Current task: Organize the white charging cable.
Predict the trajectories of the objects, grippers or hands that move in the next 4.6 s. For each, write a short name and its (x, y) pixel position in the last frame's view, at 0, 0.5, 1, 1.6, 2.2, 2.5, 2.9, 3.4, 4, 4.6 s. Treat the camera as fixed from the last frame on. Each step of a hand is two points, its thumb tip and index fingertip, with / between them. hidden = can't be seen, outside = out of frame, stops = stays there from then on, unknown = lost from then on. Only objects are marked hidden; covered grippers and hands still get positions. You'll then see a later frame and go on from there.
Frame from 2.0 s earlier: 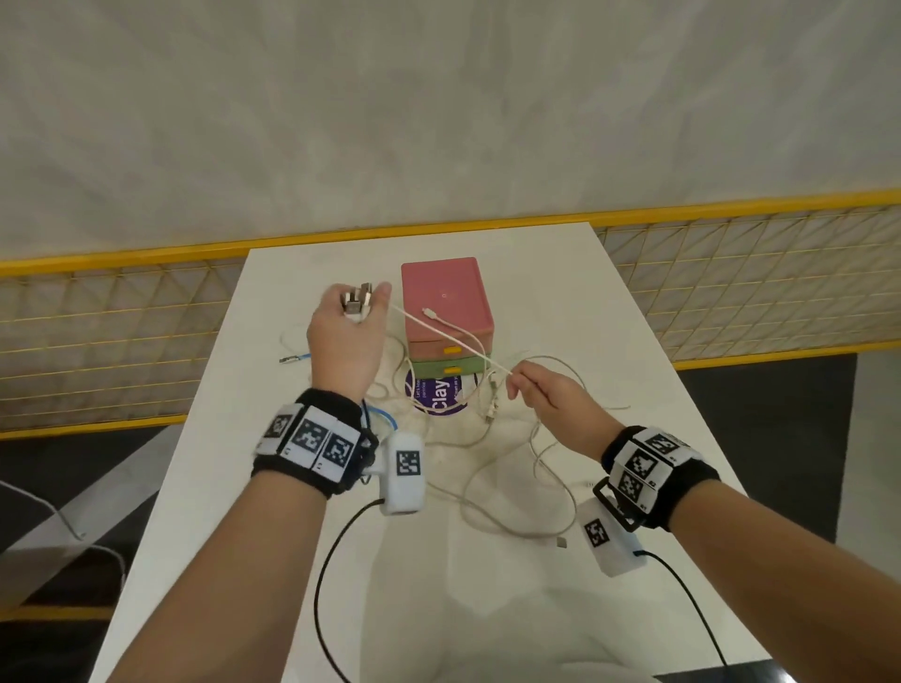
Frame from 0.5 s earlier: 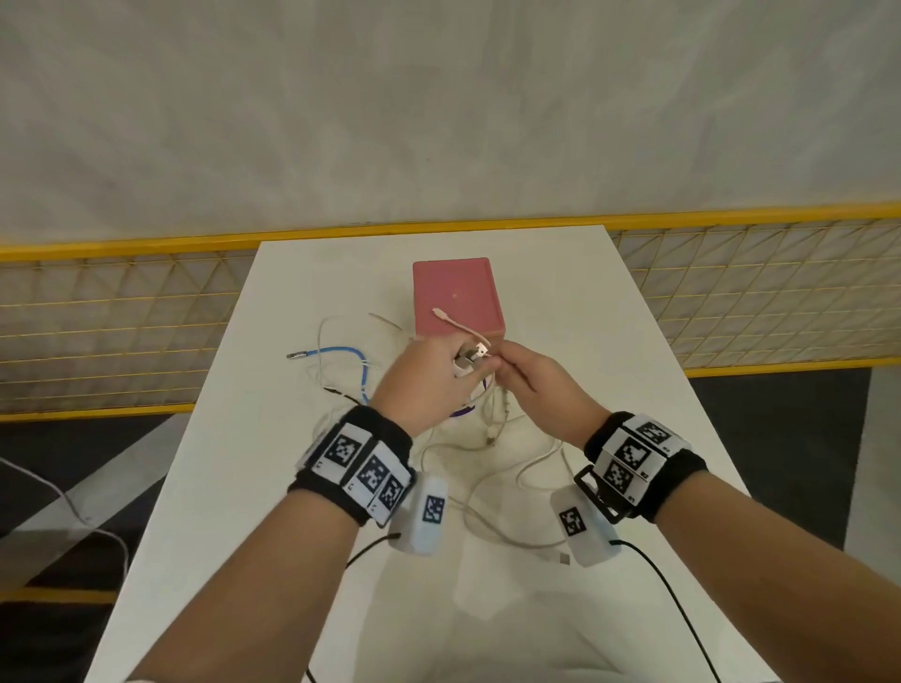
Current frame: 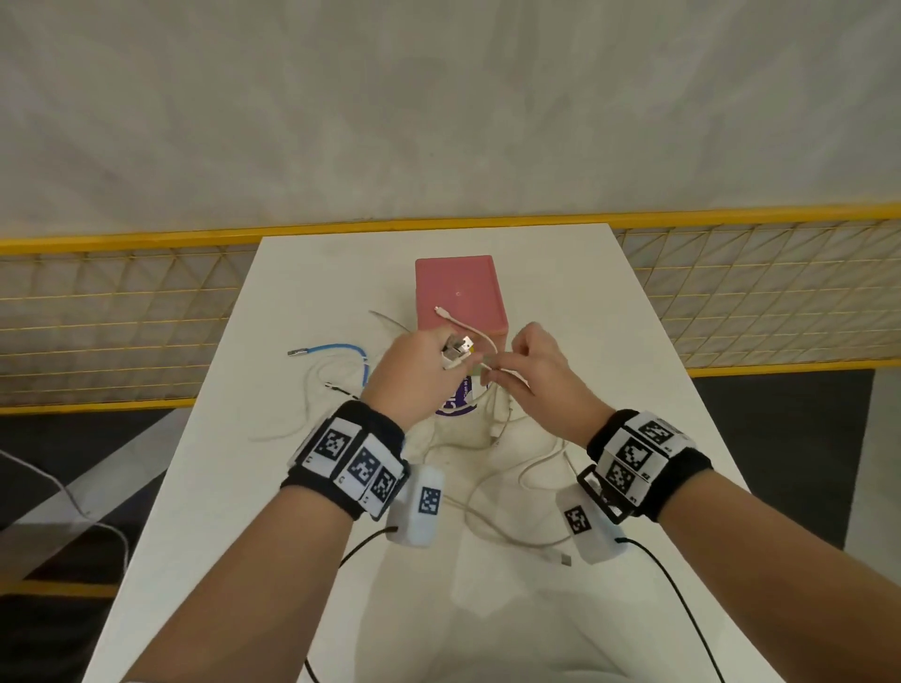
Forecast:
bundle of white, blue and black charging cables: (458, 363) (409, 377) (400, 396) (417, 373) (436, 350) (406, 360) (375, 363) (371, 355) (418, 350) (429, 365)
left hand: (480, 351)/(466, 361) (431, 354)/(426, 346) (424, 374)/(417, 373) (456, 354)/(445, 341) (466, 311)/(461, 331) (457, 307)/(433, 297) (381, 284)/(370, 300) (365, 259)/(350, 279) (453, 312)/(432, 292) (462, 344)/(451, 317)
right hand: (492, 373)/(479, 371) (483, 396)/(467, 405) (499, 424)/(487, 428) (475, 361)/(470, 327) (473, 378)/(466, 396) (498, 383)/(500, 405) (531, 366)/(527, 391) (520, 392)/(519, 419) (498, 374)/(490, 391) (492, 410)/(486, 424)

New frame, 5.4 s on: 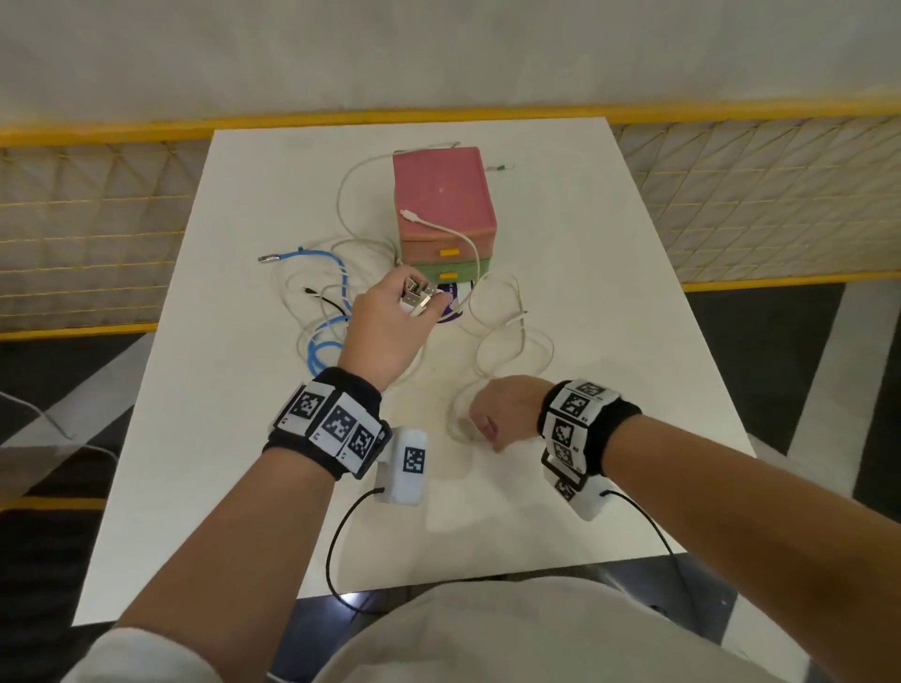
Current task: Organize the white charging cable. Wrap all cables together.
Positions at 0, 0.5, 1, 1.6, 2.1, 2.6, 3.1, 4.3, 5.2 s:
bundle of white, blue and black charging cables: (415, 303) (398, 294) (416, 255) (396, 232) (483, 221) (461, 318) (476, 327) (488, 282) (489, 340)
left hand: (447, 293)/(430, 295) (439, 276)/(425, 276) (465, 233)/(455, 226) (434, 165)/(428, 169) (549, 217)/(529, 191) (547, 182)/(531, 221) (575, 223)/(529, 230) (497, 165)/(514, 199) (525, 199)/(527, 178)
right hand: (496, 445)/(492, 431) (478, 343)/(455, 333) (454, 320)/(452, 337) (577, 226)/(542, 153) (430, 292)/(414, 225) (451, 243)/(446, 255) (463, 253)/(475, 229) (446, 251)/(458, 240) (477, 236)/(489, 268)

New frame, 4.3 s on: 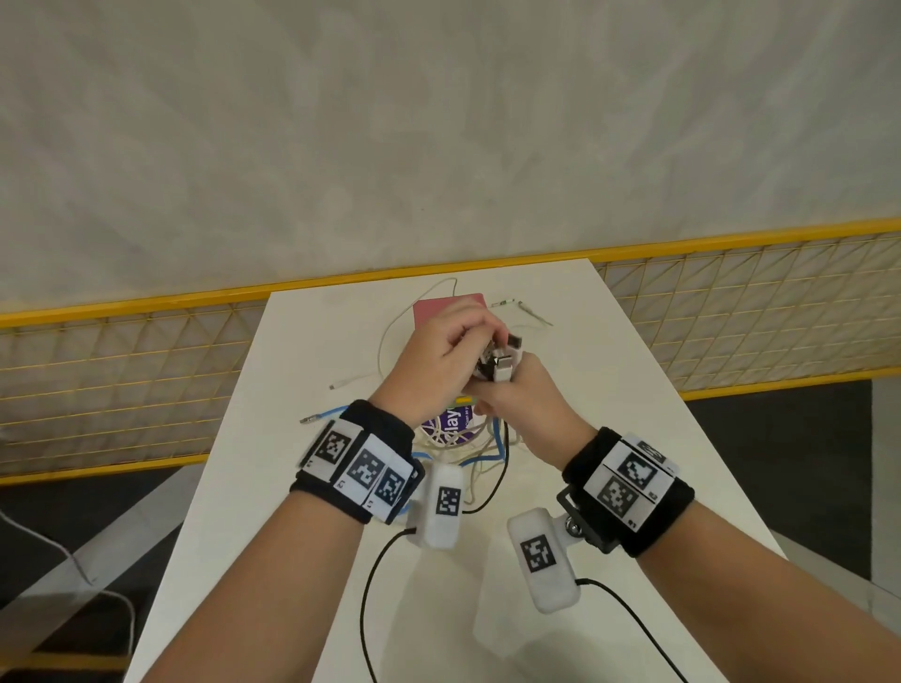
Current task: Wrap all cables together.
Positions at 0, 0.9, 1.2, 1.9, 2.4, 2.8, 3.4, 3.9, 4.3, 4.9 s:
bundle of white, blue and black charging cables: (490, 408) (495, 458) (501, 423) (515, 418) (507, 356) (468, 340) (508, 414) (492, 313) (487, 335) (498, 388)
left hand: (488, 323)/(504, 344) (512, 345)/(514, 327) (465, 308)/(476, 299) (465, 311)/(482, 320) (448, 293)/(421, 352) (421, 270)/(399, 333) (494, 319)/(477, 295) (467, 278)/(404, 315) (467, 278)/(418, 321) (504, 313)/(466, 287)
right hand: (455, 385)/(463, 378) (480, 371)/(490, 397) (474, 374)/(477, 381) (464, 359)/(476, 372) (541, 384)/(540, 347) (473, 360)/(470, 351) (469, 352)/(463, 359) (523, 343)/(528, 336) (466, 318)/(458, 312) (464, 347)/(460, 316)

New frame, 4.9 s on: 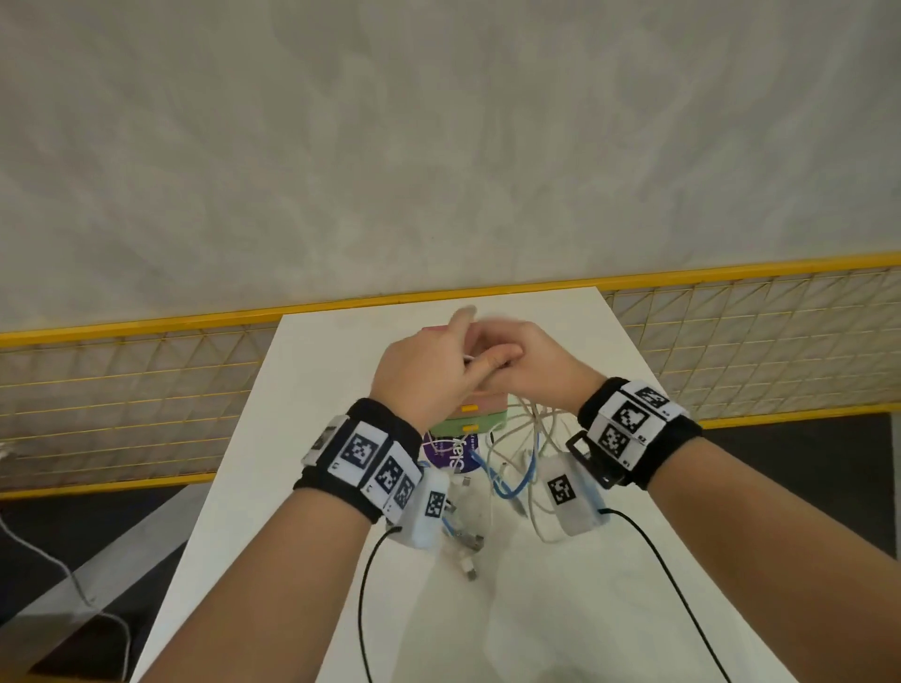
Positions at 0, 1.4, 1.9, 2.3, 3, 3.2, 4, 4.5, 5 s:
bundle of white, blue and black charging cables: (504, 423) (429, 329) (441, 335) (444, 338) (443, 314) (456, 326) (488, 345) (483, 327) (511, 409)
left hand: (510, 348)/(474, 320) (384, 251)/(350, 319) (373, 243)/(347, 316) (368, 239)/(350, 316) (362, 222)/(363, 297) (377, 227)/(376, 299) (445, 277)/(436, 318) (498, 373)/(484, 338) (483, 381)/(481, 376)
right hand: (470, 380)/(467, 349) (471, 399)/(474, 391) (557, 447)/(557, 448) (575, 438)/(569, 384) (514, 426)/(520, 428) (538, 439)/(548, 432) (525, 315)/(512, 287) (517, 309)/(482, 290) (533, 394)/(489, 330)

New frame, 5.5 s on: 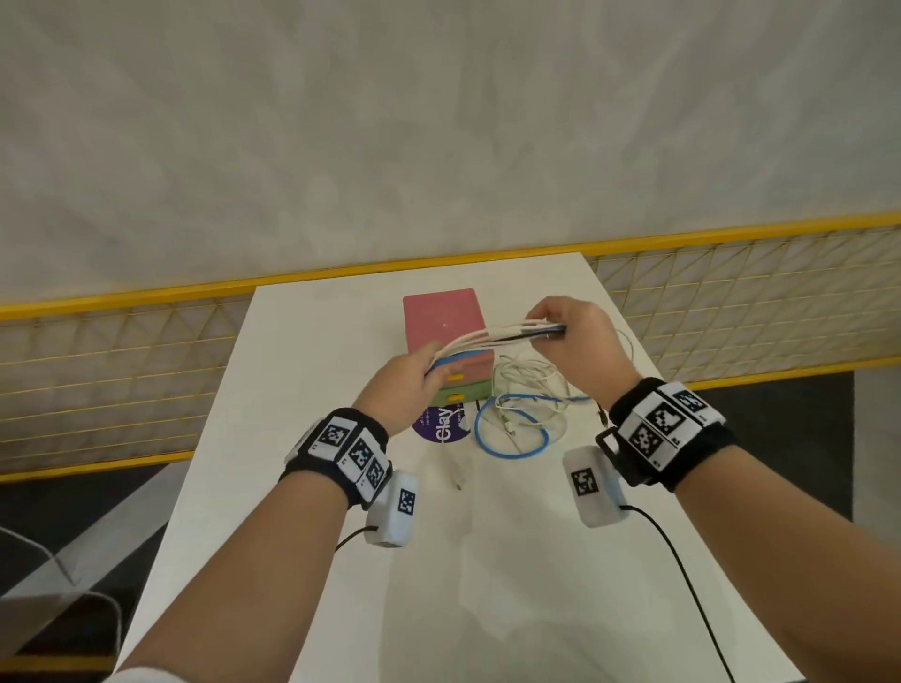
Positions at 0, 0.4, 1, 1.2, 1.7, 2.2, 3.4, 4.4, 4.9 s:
bundle of white, blue and black charging cables: (500, 345) (500, 406) (496, 400) (492, 376) (516, 399) (520, 397) (517, 385) (467, 348) (447, 362)
left hand: (456, 361)/(454, 356) (485, 367)/(483, 372) (493, 370)/(484, 360) (498, 376)/(501, 338) (519, 321)/(531, 287) (521, 333)/(537, 284) (536, 403)/(520, 339) (441, 263)/(444, 308) (413, 256)/(430, 277)
right hand: (538, 339)/(526, 331) (489, 378)/(462, 334) (486, 377)/(464, 327) (499, 369)/(484, 365) (484, 378)/(478, 389) (476, 392)/(493, 395) (491, 379)/(494, 379) (469, 371)/(475, 368) (518, 366)/(523, 391)

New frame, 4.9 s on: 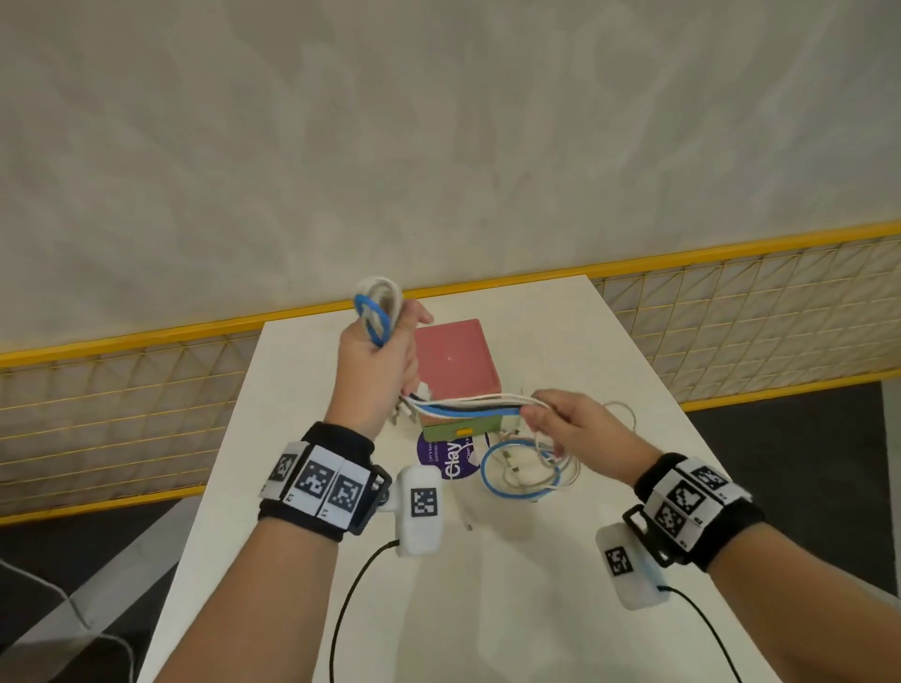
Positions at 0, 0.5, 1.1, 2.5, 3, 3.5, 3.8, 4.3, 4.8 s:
bundle of white, blue and black charging cables: (450, 406) (488, 409) (478, 385) (452, 410) (470, 394) (451, 390) (436, 384) (449, 392) (464, 412)
left hand: (411, 301)/(429, 321) (511, 407)/(490, 405) (519, 363)/(478, 384) (471, 352)/(448, 367) (479, 386)/(469, 403) (491, 353)/(486, 388) (453, 340)/(457, 368) (490, 367)/(475, 382) (513, 416)/(489, 412)
right hand: (523, 406)/(530, 431) (500, 390)/(506, 403) (511, 388)/(515, 410) (504, 402)/(496, 393) (493, 401)/(488, 371) (468, 400)/(455, 380) (463, 413)/(458, 374) (511, 419)/(499, 420) (476, 418)/(461, 359)

